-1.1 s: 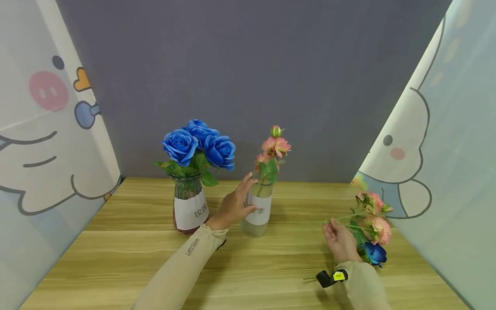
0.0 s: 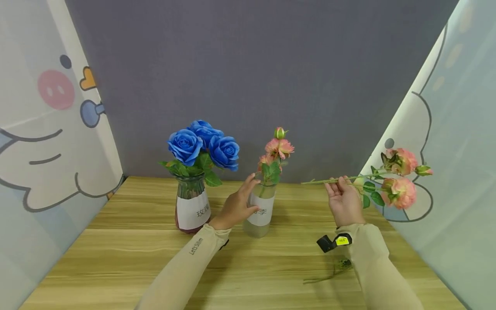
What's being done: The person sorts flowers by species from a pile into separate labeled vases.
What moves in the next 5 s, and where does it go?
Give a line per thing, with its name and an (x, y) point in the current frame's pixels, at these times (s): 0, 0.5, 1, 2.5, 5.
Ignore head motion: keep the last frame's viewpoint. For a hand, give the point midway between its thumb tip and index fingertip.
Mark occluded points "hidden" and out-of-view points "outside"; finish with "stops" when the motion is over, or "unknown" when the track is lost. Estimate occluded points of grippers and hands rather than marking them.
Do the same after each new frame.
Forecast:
pink rose sprig with two blooms and a bud: (385, 180) (360, 157) (340, 145) (293, 136) hidden
right hand: (348, 178) (319, 162) (299, 159) (278, 176) unknown

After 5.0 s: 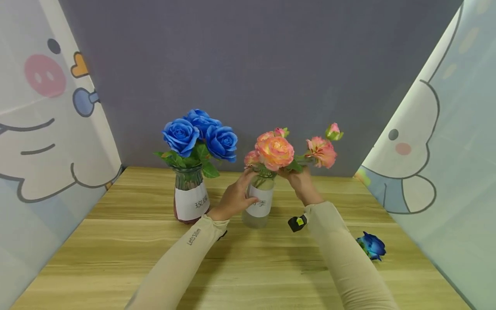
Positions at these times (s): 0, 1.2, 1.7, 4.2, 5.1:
dark blue single rose: (371, 246) (371, 246) (371, 246) (359, 225) (381, 212)
left hand: (259, 188) (258, 188) (258, 188) (173, 175) (172, 176)

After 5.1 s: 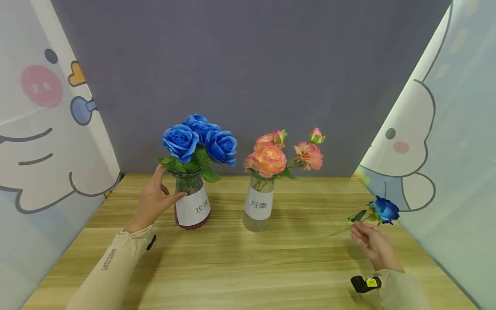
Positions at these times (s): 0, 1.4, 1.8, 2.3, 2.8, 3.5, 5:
dark blue single rose: (381, 211) (335, 198) (317, 187) (305, 168) (288, 150) (247, 124) (204, 132)
right hand: (362, 226) (303, 207) (281, 196) (266, 172) (251, 158) (224, 144) (194, 158)

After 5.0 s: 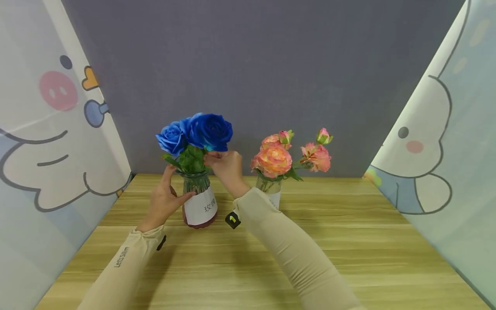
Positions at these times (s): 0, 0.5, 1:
dark blue single rose: (211, 133) (224, 161) (226, 156)
right hand: (201, 158) (204, 168) (207, 164)

